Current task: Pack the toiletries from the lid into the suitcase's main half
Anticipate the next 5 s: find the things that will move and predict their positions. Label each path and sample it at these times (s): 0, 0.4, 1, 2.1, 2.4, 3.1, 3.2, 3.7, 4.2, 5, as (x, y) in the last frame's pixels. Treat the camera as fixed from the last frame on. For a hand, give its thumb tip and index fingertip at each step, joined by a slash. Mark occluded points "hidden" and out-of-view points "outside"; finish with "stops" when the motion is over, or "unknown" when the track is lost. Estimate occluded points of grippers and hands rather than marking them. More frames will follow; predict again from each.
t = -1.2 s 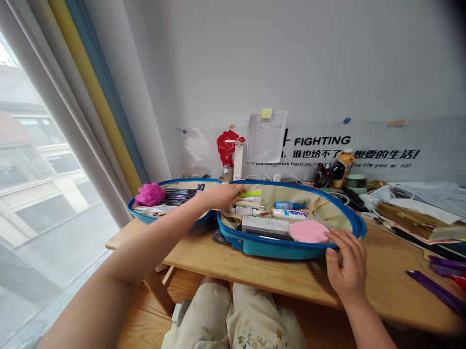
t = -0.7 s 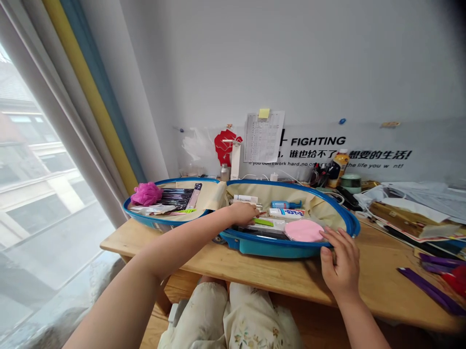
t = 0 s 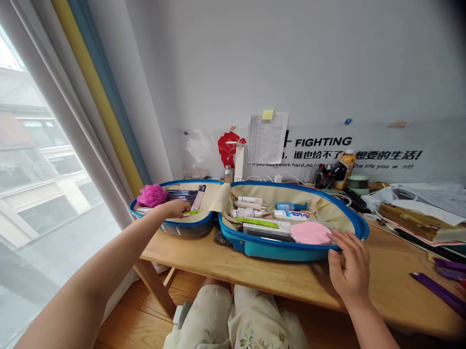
lime green sachet: (189, 213) (190, 212) (267, 206) (260, 216) (260, 216) hidden hidden hidden hidden hidden
lime green sachet: hidden hidden (189, 213) (189, 213) (191, 213) (268, 217) (267, 219) (260, 217) stops
magenta bath pouf: (152, 196) (152, 196) (152, 196) (152, 196) (152, 196) (152, 196) (152, 196) (152, 196) (154, 196) (305, 196)
left hand: (183, 215)/(190, 212) (184, 216)/(187, 213) (256, 211)/(258, 205) (180, 216)/(189, 213) (185, 217)/(189, 213) (257, 218)/(259, 212) (257, 221)/(259, 215) (206, 191)/(210, 190) (154, 196)/(151, 191) (287, 194)/(290, 192)

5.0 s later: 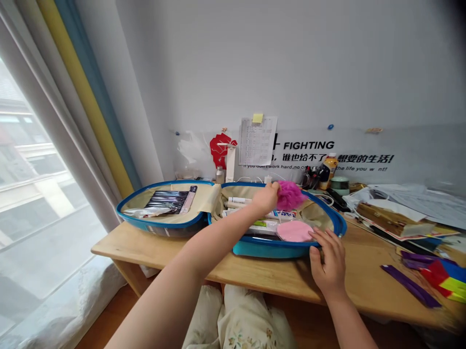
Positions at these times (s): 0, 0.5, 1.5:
magenta bath pouf: (289, 196) (289, 209) (289, 209)
clear and white plastic packet: (144, 211) (144, 211) (175, 183)
left hand: (274, 195)/(277, 192) (251, 198)/(258, 189) (170, 181)/(178, 177)

